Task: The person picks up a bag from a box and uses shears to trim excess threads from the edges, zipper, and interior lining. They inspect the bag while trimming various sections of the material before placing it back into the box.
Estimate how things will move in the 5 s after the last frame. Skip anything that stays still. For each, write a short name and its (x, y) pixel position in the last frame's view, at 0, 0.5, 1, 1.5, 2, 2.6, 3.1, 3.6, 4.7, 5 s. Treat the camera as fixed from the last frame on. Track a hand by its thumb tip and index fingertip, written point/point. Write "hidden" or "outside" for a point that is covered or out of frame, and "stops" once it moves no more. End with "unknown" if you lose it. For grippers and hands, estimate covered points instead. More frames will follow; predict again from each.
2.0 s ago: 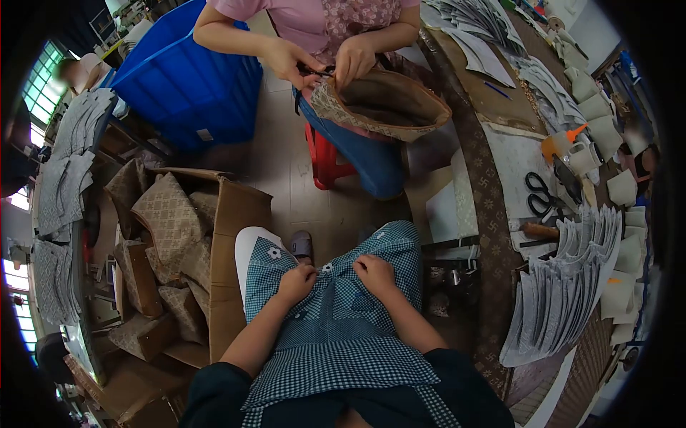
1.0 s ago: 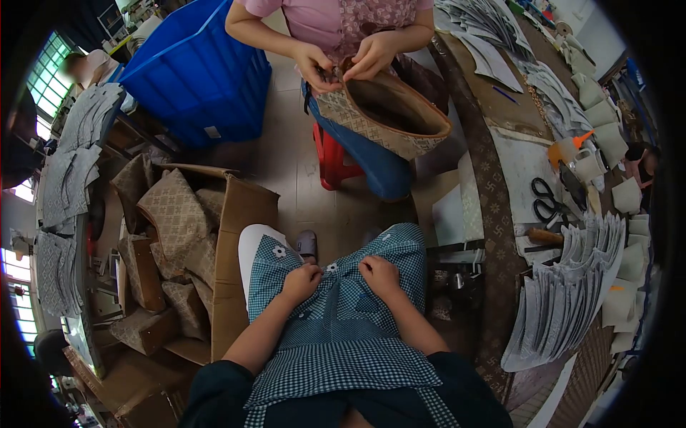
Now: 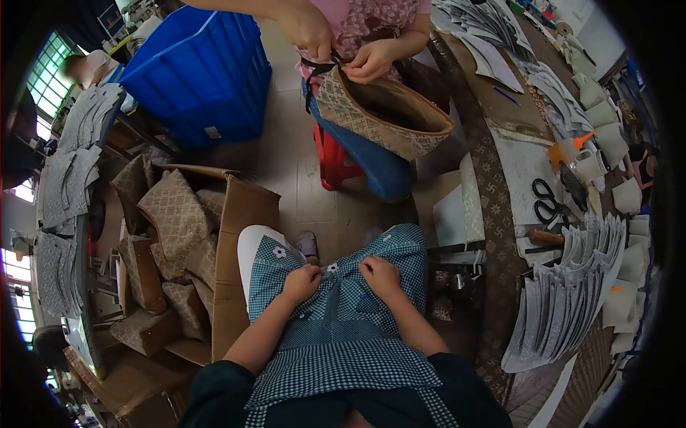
right hand: (361, 266)/(364, 266) (361, 266)/(364, 267) (361, 266)/(365, 267) (361, 266)/(364, 267) (362, 266)/(364, 266) (351, 277)/(358, 272) stops

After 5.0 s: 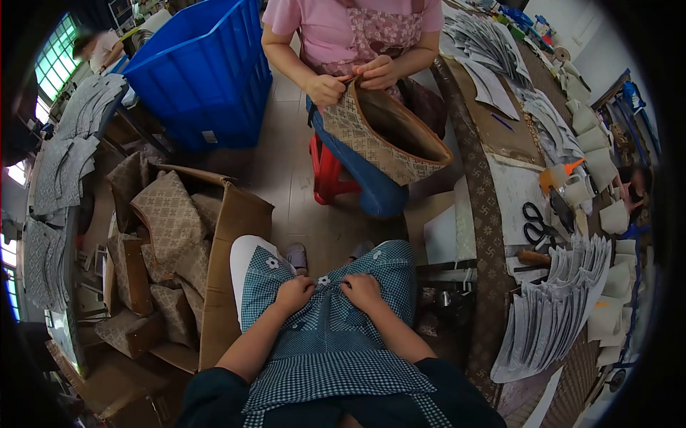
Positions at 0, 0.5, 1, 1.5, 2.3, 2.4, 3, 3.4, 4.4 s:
small black thread snips: (332, 82) (332, 82) (332, 82) (332, 82) (332, 82) (283, 197) (303, 237) (323, 293) (306, 295)
left hand: (313, 287)/(313, 285) (313, 287)/(313, 286) (312, 287)/(312, 286) (312, 287)/(312, 286) (280, 200)/(276, 193) (280, 188)/(280, 185) (299, 239)/(295, 239) (240, 270)/(239, 264) (162, 224)/(163, 224)
right hand: (342, 286)/(345, 283) (342, 286)/(344, 282) (342, 285)/(344, 282) (342, 285)/(344, 283) (311, 230)/(311, 211) (313, 232)/(312, 214) (303, 256)/(306, 233) (336, 288)/(337, 291) (325, 290)/(327, 291)

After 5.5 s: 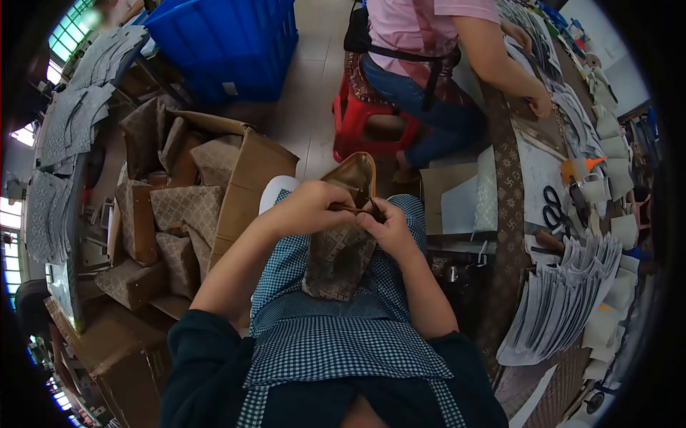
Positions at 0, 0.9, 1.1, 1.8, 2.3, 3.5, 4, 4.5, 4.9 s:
brown patterned zipper bag: (342, 241) (349, 237) (356, 237) (344, 229) (339, 223) (337, 216) (333, 215) stops
small black thread snips: (376, 211) (373, 191) (372, 189) (372, 216) (357, 231) (342, 219) (343, 215) (346, 212) (343, 205)
left hand: (348, 223)/(350, 209) (340, 202)/(352, 197) (347, 206)/(355, 191) (328, 210)/(336, 207) (327, 206)/(326, 204) (325, 194)/(327, 192) (330, 190)/(332, 187) stops
right hand: (356, 217)/(364, 218) (348, 203)/(359, 201) (353, 191)/(356, 198) (368, 226)/(367, 213) (347, 238)/(351, 229) (336, 222)/(340, 226) (337, 222)/(340, 224) (341, 218)/(343, 222) (339, 212)/(343, 216)

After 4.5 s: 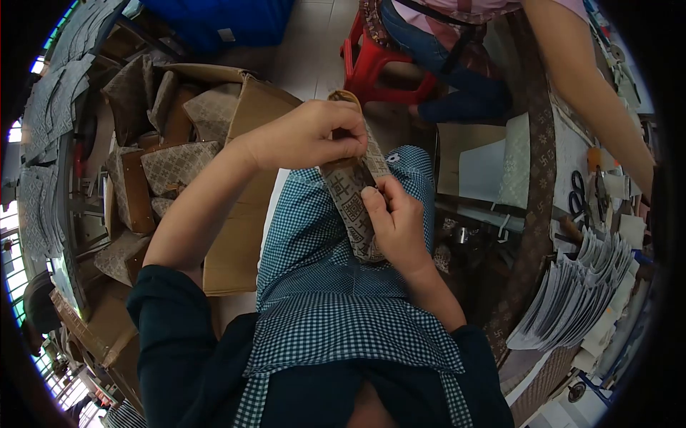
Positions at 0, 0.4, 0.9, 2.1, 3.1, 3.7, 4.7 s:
brown patterned zipper bag: (355, 185) (351, 186) (349, 188) (363, 199) (349, 202) stops
small black thread snips: (371, 180) (368, 171) (369, 172) (427, 205) (405, 181) (397, 177) (405, 178)
left hand: (357, 151)/(357, 147) (355, 148)/(353, 145) (357, 148)/(353, 144) (395, 183)/(394, 181) (380, 174)/(382, 171) (376, 170)/(378, 170) (383, 169)/(383, 170)
right hand: (366, 189)/(367, 192) (364, 182)/(368, 185) (364, 182)/(369, 182) (430, 210)/(422, 218) (404, 189)/(421, 185) (403, 183)/(419, 181) (408, 186)/(417, 179)

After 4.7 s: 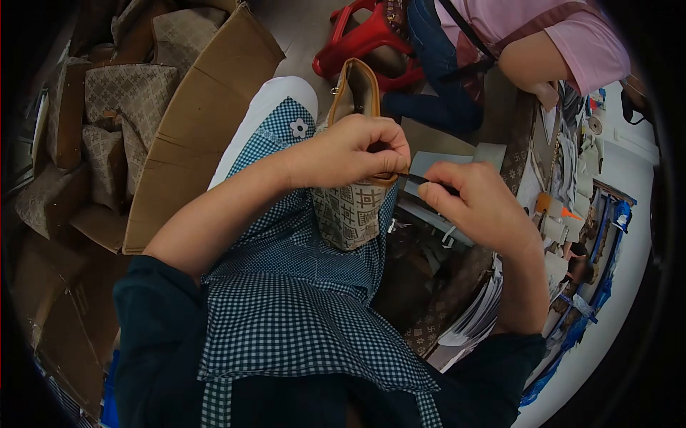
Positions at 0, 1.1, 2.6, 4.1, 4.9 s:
brown patterned zipper bag: (350, 187) (358, 187) (396, 200) (419, 219) (401, 204)
small black thread snips: (422, 181) (429, 183) hidden (514, 210) (500, 190)
left hand: (406, 166)/(399, 164) (407, 165)/(402, 164) (498, 166)/(498, 160) (483, 188)/(482, 181) (475, 179)/(473, 172)
right hand: (428, 191)/(431, 185) (430, 193)/(433, 185) (446, 197)/(450, 185) (511, 216)/(508, 205) (502, 199)/(506, 186)

